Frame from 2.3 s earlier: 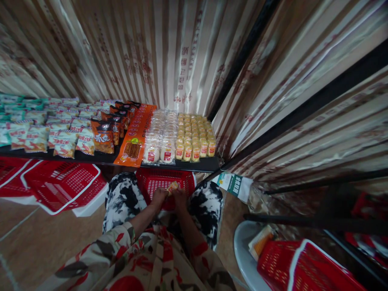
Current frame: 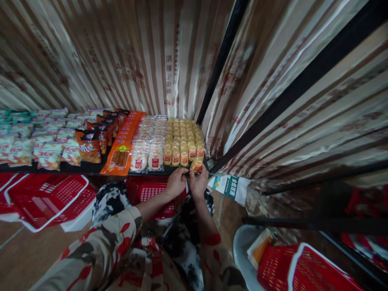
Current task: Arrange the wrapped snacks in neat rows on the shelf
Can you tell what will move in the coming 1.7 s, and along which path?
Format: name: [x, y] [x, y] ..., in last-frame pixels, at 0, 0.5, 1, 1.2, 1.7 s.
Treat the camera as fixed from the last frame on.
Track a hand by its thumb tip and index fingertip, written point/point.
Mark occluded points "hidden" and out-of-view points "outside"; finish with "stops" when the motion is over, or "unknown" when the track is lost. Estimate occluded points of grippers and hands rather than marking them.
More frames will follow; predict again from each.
yellow wrapped cake with red label: [197, 166] [195, 158] stops
left hand: [183, 178]/[189, 172] [179, 175]/[187, 163] [179, 176]/[186, 166] [180, 177]/[186, 168] [180, 184]/[187, 183]
right hand: [193, 169]/[200, 163] [192, 162]/[200, 155] [191, 162]/[196, 158] [190, 163]/[194, 162] [193, 167]/[193, 167]

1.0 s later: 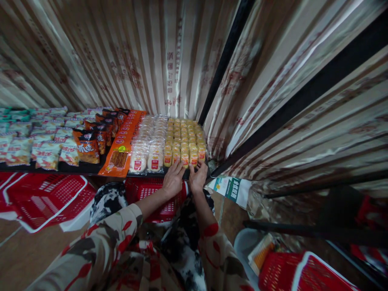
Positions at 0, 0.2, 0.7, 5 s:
left hand: [179, 179]/[186, 168] [180, 179]/[187, 170] [180, 187]/[187, 186] [155, 199]/[158, 197]
right hand: [192, 164]/[198, 160] [191, 165]/[195, 164] [194, 169]/[194, 169] unknown

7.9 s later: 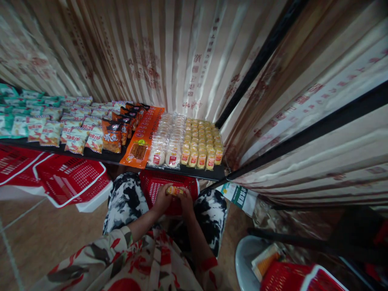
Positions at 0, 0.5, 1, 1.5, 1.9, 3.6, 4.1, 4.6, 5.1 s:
yellow wrapped cake with red label: [175, 191] [178, 192] [189, 188] [191, 182] [204, 178] hidden hidden [220, 160] [219, 161]
left hand: [169, 195]/[173, 185] [176, 190]/[181, 189] [188, 183]/[192, 176] [188, 187]/[189, 189] [197, 189]/[198, 189] unknown

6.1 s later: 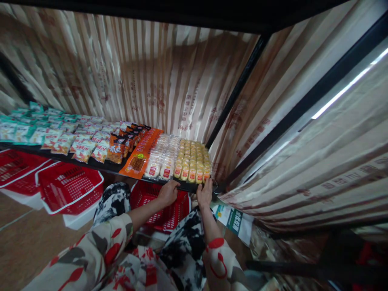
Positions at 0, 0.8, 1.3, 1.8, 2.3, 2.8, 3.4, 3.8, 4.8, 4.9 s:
left hand: [174, 189]/[180, 187] [155, 201]/[159, 203] unknown
right hand: [201, 185]/[206, 178] [168, 191]/[164, 189] [159, 232]/[156, 230] [159, 231]/[156, 230] unknown

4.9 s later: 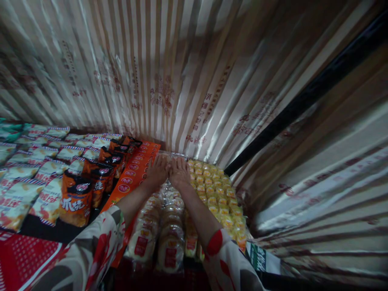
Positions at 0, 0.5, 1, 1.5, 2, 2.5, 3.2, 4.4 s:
left hand: [169, 167]/[166, 160] [168, 168]/[165, 160] [199, 189]/[199, 177] [204, 197]/[202, 186] [213, 205]/[212, 191] [219, 213]/[214, 198] [223, 208]/[220, 193] [215, 195]/[209, 182]
right hand: [171, 169]/[173, 160] [171, 169]/[173, 161] [203, 182]/[205, 172] [209, 190]/[210, 179] [225, 199]/[226, 187] [231, 217]/[230, 204] [238, 207]/[233, 195] [230, 198]/[229, 188]

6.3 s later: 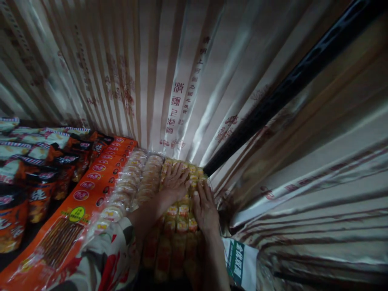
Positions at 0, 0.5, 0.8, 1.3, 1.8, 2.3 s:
left hand: [191, 180]/[189, 170] [190, 178]/[188, 168] [192, 178]/[190, 168] [194, 181]/[193, 170] [181, 188]/[182, 175] [165, 181]/[164, 167]
right hand: [195, 194]/[198, 182] [197, 192]/[200, 181] [198, 189]/[200, 178] [193, 190]/[196, 179] [183, 199]/[186, 184] [171, 186]/[175, 173]

